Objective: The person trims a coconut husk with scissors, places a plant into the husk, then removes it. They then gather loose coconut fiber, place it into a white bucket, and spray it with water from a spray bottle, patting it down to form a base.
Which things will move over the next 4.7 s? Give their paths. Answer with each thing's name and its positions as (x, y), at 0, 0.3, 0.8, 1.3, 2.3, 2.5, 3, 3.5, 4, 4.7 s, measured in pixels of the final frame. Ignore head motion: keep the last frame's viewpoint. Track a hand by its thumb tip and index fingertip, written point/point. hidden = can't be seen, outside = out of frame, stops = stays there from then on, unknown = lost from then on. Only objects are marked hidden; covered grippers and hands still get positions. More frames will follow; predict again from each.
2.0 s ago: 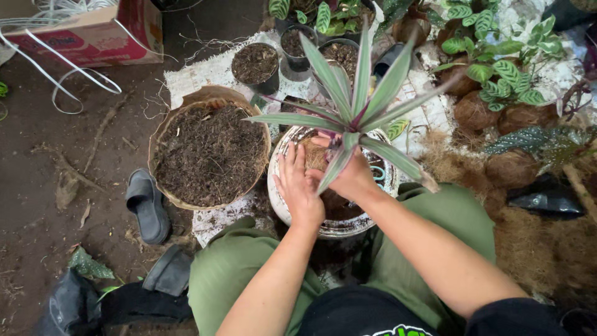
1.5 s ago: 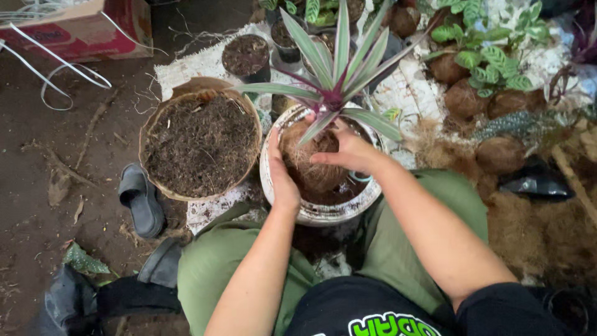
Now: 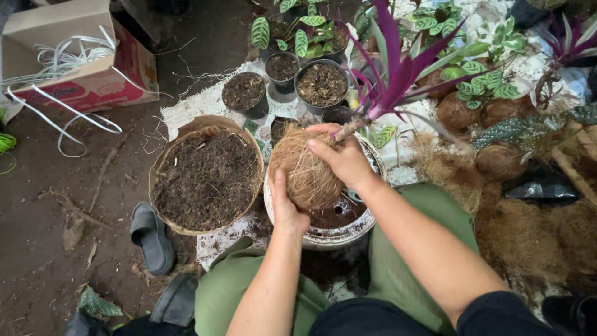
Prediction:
purple and green plant in a coconut fiber ball: (306, 168) (321, 173) (328, 182) (342, 177) (344, 182) (352, 184) (430, 142) (507, 206) (472, 246) (483, 261)
left hand: (278, 173)/(279, 163) (281, 165)/(306, 159) (296, 162)/(312, 158) (306, 159)/(328, 154) (303, 168)/(329, 159) (311, 166)/(336, 157) (303, 162)/(324, 154) (332, 170)/(343, 166) (343, 165)/(355, 162) (323, 170)/(336, 168)
right hand: (310, 147)/(309, 132) (322, 171)/(309, 125) (327, 183)/(314, 152) (346, 188)/(330, 144) (343, 189)/(348, 135) (354, 192)/(353, 145) (452, 137)/(459, 106) (533, 207)/(528, 206) (487, 248)/(486, 245) (511, 263)/(508, 280)

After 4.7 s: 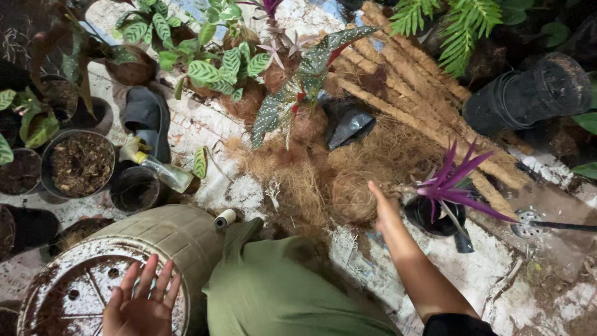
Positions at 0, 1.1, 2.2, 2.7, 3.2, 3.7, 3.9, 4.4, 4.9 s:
purple and green plant in a coconut fiber ball: (354, 196) (342, 27) (349, 4) outside (300, 70) stops
left hand: (116, 290)/(140, 266) (160, 265)/(176, 246) (166, 272)/(182, 254) (159, 273)/(174, 254) (142, 298)/(158, 275) (48, 293)/(82, 265) (94, 281)/(126, 254) outside/(68, 317) outside/(48, 323)
right hand: (369, 184)/(382, 192) (356, 49)/(379, 45) (355, 39)/(377, 30) (357, 44)/(377, 29) (390, 81)/(406, 76) (323, 195)/(325, 186) (207, 290)/(202, 286) (263, 215)/(263, 205) (301, 188)/(322, 160)

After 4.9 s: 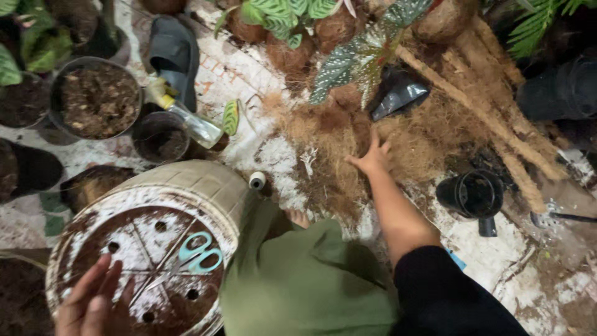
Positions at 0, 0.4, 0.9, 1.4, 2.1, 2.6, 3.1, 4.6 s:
bunch of loose coconut fiber: (392, 145) (388, 143) (391, 140) (375, 179) (419, 183) outside outside outside
left hand: (94, 294)/(100, 266) (74, 284)/(90, 275) (96, 296)/(99, 268) (109, 296)/(111, 265) outside/(171, 307) outside outside outside/(42, 267)
right hand: (349, 159)/(377, 132) (369, 168)/(381, 150) (379, 167)/(405, 135) (382, 192)/(387, 173) (457, 127)/(451, 82) outside outside (81, 193)/(46, 142)

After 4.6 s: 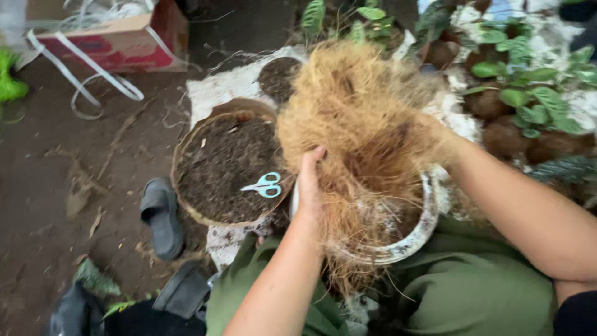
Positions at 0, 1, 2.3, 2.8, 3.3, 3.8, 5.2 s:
bunch of loose coconut fiber: (354, 131) (377, 179) (370, 187) (363, 187) (373, 186) stops
clear spray bottle with yellow nozzle: (390, 127) (390, 127) (390, 127) (390, 127) (389, 142) (410, 131) (465, 296)
left hand: (321, 153)/(337, 151) (335, 173)/(324, 155) (356, 214)/(350, 167) (350, 217)/(341, 172) (322, 217)/(324, 201) (355, 224)/(349, 179) (324, 171)/(299, 152)
right hand: (384, 134)/(380, 97) (422, 173)/(401, 142) (514, 269)/(513, 262) (428, 195)/(427, 189) (383, 128)/(395, 120) (406, 130)/(425, 111) (441, 284)/(443, 261)

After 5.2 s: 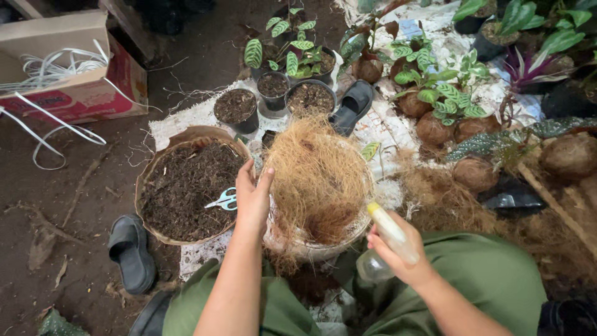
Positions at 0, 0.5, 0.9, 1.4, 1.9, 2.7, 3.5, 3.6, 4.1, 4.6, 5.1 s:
clear spray bottle with yellow nozzle: (385, 243) (366, 241) (367, 233) (363, 244) (386, 232) (393, 216) (401, 238) (396, 237) (372, 250) (371, 254) (381, 238)
left hand: (272, 171)/(252, 161) (272, 168)/(272, 164) (272, 168)/(274, 162) (264, 168)/(269, 163) (269, 171)/(271, 164) (271, 174)/(275, 168) (260, 173)/(262, 166) (261, 174)/(262, 169) (296, 224)/(266, 211) (289, 199)/(283, 203) (306, 208)/(289, 200)
right hand: (372, 241)/(371, 223) (353, 245)/(355, 237) (357, 242)/(358, 234) (359, 255)/(356, 236) (376, 240)/(371, 220) (382, 215)/(379, 195) (388, 242)/(385, 229) (383, 246)/(379, 232) (362, 260)/(357, 246) (359, 261)/(357, 248) (369, 247)/(367, 234)

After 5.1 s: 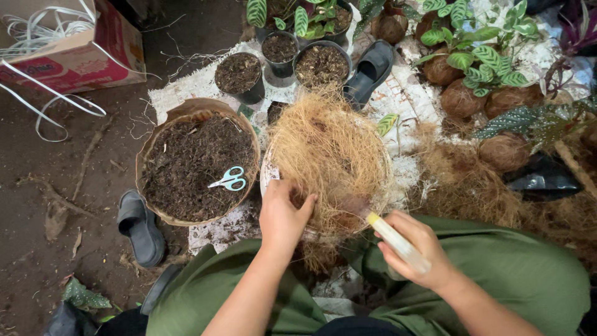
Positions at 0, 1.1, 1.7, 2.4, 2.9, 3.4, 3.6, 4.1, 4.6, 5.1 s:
bunch of loose coconut fiber: (326, 168) (335, 172) (335, 179) (341, 192) (321, 172) (329, 173) (340, 168) (337, 157) (335, 174) (332, 169)
clear spray bottle with yellow nozzle: (397, 247) (392, 233) (403, 227) (404, 227) (410, 237) (393, 242) (409, 232) (398, 239) (408, 228) (379, 243)
left hand: (311, 198)/(292, 189) (316, 194)/(313, 169) (319, 189)/(316, 180) (314, 187)/(322, 162) (288, 169)/(286, 148) (303, 178)/(307, 154) (348, 229)/(329, 169) (310, 189)/(312, 158) (313, 175)/(305, 159) (310, 174)/(300, 159)
right hand: (381, 246)/(379, 232) (370, 228)/(372, 218) (384, 220)/(383, 206) (385, 218)/(385, 208) (393, 231)/(396, 222) (378, 240)/(384, 230) (393, 227)/(394, 214) (381, 235)/(383, 223) (391, 223)/(393, 213) (364, 244)/(366, 229)

